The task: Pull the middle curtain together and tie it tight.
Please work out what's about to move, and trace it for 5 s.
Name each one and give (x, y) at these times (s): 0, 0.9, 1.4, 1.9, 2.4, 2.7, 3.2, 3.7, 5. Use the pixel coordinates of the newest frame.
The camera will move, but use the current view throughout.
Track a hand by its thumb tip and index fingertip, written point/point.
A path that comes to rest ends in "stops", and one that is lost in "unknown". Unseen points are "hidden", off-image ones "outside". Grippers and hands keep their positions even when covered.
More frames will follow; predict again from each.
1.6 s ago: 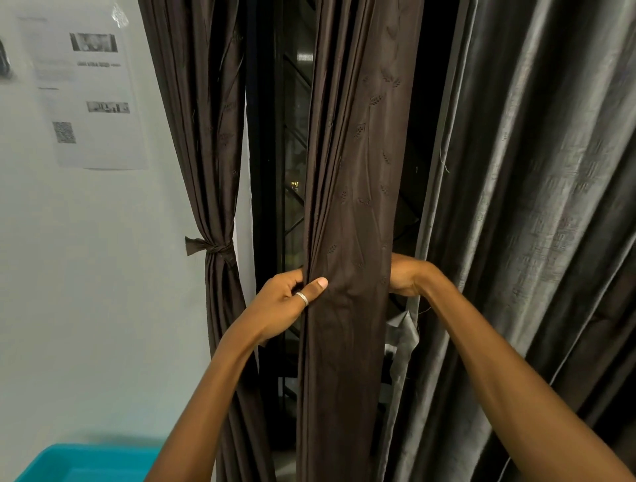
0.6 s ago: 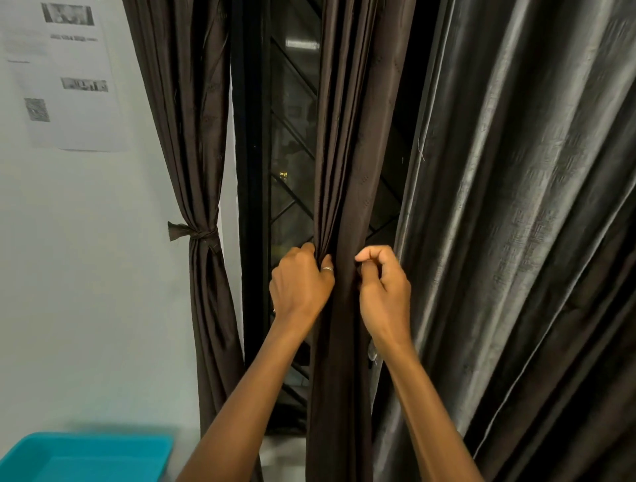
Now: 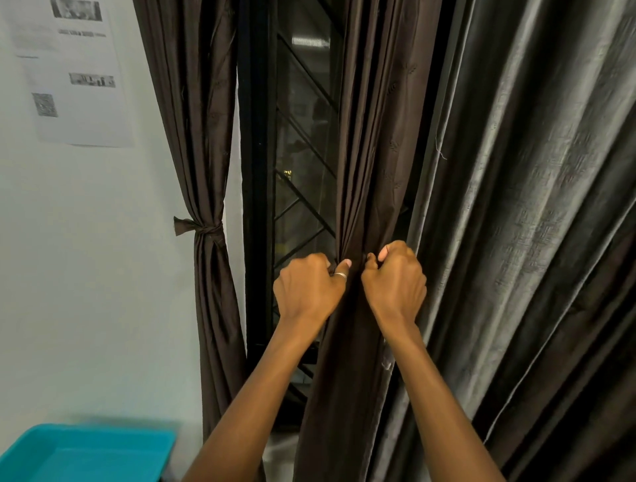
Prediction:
brown curtain: (366, 229) (348, 228) (340, 226) (342, 224) (328, 220) (324, 219) (325, 215) (345, 215) (342, 222)
brown fabric tieback with white tag: (372, 260) (348, 271) (345, 268) (345, 255) (326, 253) (322, 256) (324, 254) (339, 253) (341, 253)
left hand: (349, 257)/(330, 278) (344, 244)/(347, 268) (338, 244)/(342, 253) (336, 252)/(339, 259) (328, 257)/(329, 260) (317, 247)/(323, 252) (316, 231)/(323, 234) (332, 239)/(333, 235) (320, 242)/(315, 242)
right hand: (373, 255)/(382, 257) (341, 286)/(338, 252) (347, 282)/(357, 261) (360, 248)/(358, 241) (338, 255)/(327, 241) (324, 270)/(320, 238) (322, 264)/(330, 226) (340, 268)/(344, 245) (360, 265)/(371, 272)

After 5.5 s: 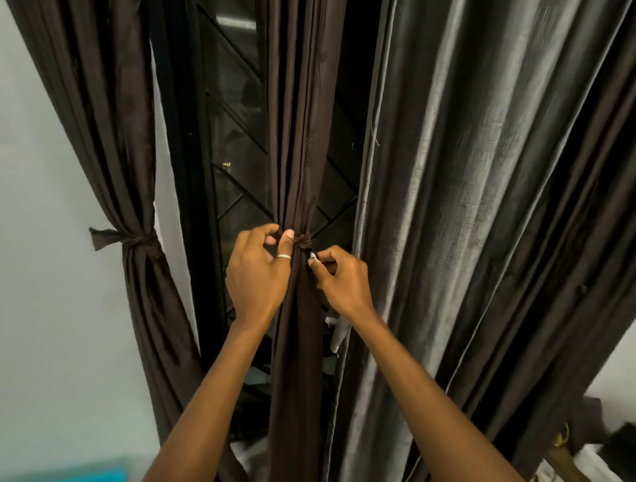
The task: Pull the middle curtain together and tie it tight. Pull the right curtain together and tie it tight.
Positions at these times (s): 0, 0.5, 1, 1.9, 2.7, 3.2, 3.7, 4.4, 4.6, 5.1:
grey textured curtain: (442, 229) (442, 229) (461, 234) (434, 232) (443, 235) (451, 239) (464, 237) (447, 242) (453, 244) (454, 238)
left hand: (287, 233)/(275, 226) (376, 204)/(347, 207) (345, 251)/(337, 281) (342, 286)/(337, 314) (367, 305)/(357, 327) (353, 299)/(353, 318) (358, 298)/(359, 317) (368, 301)/(365, 321) (376, 303)/(376, 322) (382, 312)/(375, 326)
right hand: (312, 260)/(315, 263) (364, 300)/(358, 300) (410, 278)/(406, 274) (387, 303)/(386, 315) (349, 323)/(346, 320) (381, 296)/(373, 289) (456, 196)/(485, 178) (390, 327)/(386, 333) (374, 339)/(366, 344) (370, 341)/(365, 351)

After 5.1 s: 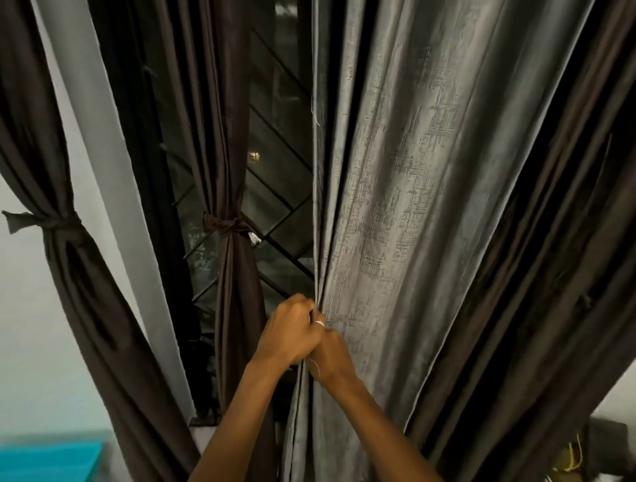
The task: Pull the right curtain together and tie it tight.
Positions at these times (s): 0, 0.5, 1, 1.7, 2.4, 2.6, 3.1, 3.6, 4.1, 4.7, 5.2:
grey textured curtain: (399, 234) (394, 231) (405, 231) (421, 236) (431, 235) (425, 237) (412, 237) (391, 239) (363, 242) stops
left hand: (320, 313)/(307, 328) (308, 294)/(301, 322) (320, 296)/(313, 320) (338, 297)/(327, 324) (348, 292)/(338, 316) (341, 291)/(333, 313) (341, 293)/(333, 321) (339, 293)/(331, 321) (350, 297)/(339, 325) (346, 297)/(349, 319) (367, 317)/(341, 309)
right hand: (312, 343)/(306, 353) (375, 259)/(378, 247) (407, 254)/(408, 269) (342, 310)/(342, 317) (343, 316)/(334, 322) (371, 308)/(362, 297) (463, 199)/(518, 187) (424, 302)/(428, 314) (351, 304)/(346, 301) (335, 351)/(340, 296) (333, 324)/(334, 309)

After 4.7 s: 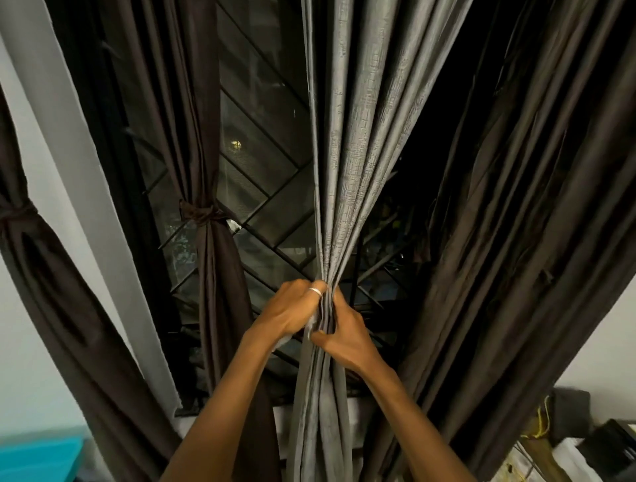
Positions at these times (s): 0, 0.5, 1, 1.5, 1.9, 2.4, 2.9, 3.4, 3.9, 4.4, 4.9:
grey textured curtain: (340, 229) (339, 229) (338, 232) (322, 232) (331, 227) (324, 230) (332, 226) (329, 230) (332, 235) stops
grey fabric tieback: hidden (301, 370) (297, 374) (293, 379) hidden hidden hidden (245, 359) (357, 299) (329, 321) (331, 319)
left hand: (321, 280)/(325, 303) (342, 299)/(318, 293) (334, 293)/(326, 300) (314, 292)/(304, 309) (316, 311)/(286, 325) (307, 308)/(301, 309) (312, 308)/(314, 292) (304, 292)/(289, 313) (311, 282)/(299, 295) (325, 305)/(324, 298) (340, 301)/(324, 329)
right hand: (312, 334)/(317, 280) (309, 308)/(311, 293) (310, 331)/(310, 323) (326, 311)/(322, 288) (333, 274)/(326, 270) (335, 310)/(329, 313) (354, 286)/(347, 286) (358, 290)/(349, 298) (352, 295)/(342, 290) (334, 311)/(335, 290) (323, 319)/(317, 305)

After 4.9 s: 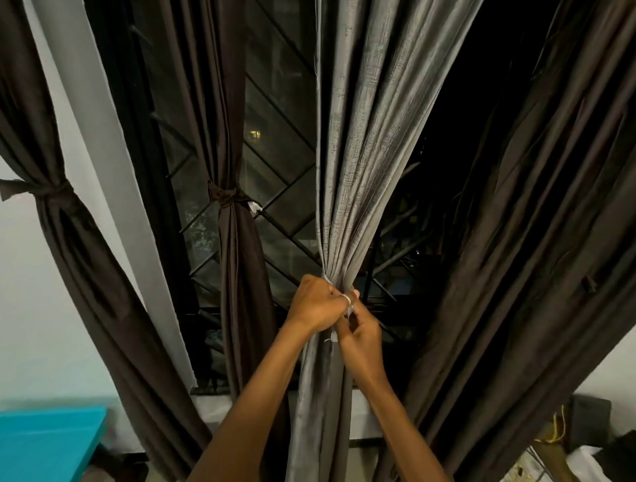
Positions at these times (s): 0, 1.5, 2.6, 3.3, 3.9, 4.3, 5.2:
grey textured curtain: (348, 229) (349, 229) (343, 225) (346, 232) (348, 224) (351, 227) (359, 222)
grey fabric tieback: (346, 308) (344, 302) (333, 292) (330, 298) (336, 297) (344, 297) (349, 288)
left hand: (355, 291)/(338, 318) (342, 302)/(347, 298) (329, 303)/(326, 312) (328, 293)/(330, 296) (332, 294)/(332, 287) (336, 296)/(335, 291) (346, 313)/(333, 275)
right hand: (338, 308)/(332, 294) (349, 319)/(349, 314) (344, 317)/(342, 273) (332, 311)/(330, 299) (348, 309)/(350, 299) (357, 299)/(360, 299) (361, 290)/(366, 274)

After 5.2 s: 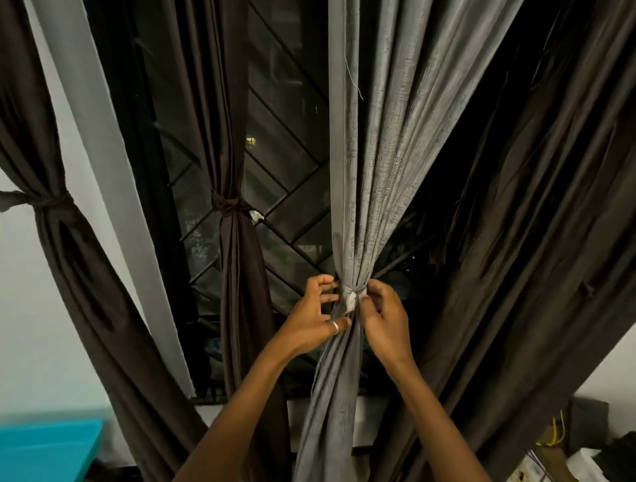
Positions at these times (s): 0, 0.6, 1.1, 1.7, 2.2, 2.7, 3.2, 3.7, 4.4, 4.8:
grey textured curtain: (363, 229) (362, 226) (362, 223) (363, 222) (367, 226) (378, 216) stops
wide dark brown curtain: (547, 253) (547, 253) (547, 253) (547, 253) (547, 253) (547, 253) (547, 253) (554, 227) (544, 206) (531, 201)
grey fabric tieback: (353, 294) (360, 295) (361, 293) (361, 290) (366, 292) (381, 274) stops
left hand: (350, 319)/(336, 281) (340, 306)/(344, 280) (376, 276)/(341, 270) (348, 273)/(343, 281) (366, 281)/(347, 261) (416, 303)/(392, 288) (477, 267)/(459, 255) (488, 261)/(460, 257) (423, 251)/(418, 266) (412, 248)/(415, 273)
right hand: (364, 296)/(368, 280) (343, 287)/(357, 289) (347, 284)/(349, 289) (344, 296)/(348, 279) (346, 299)/(347, 271) (444, 298)/(441, 289) (524, 156)/(539, 157) (453, 290)/(447, 290) (550, 126)/(595, 98) (531, 168)/(539, 178)

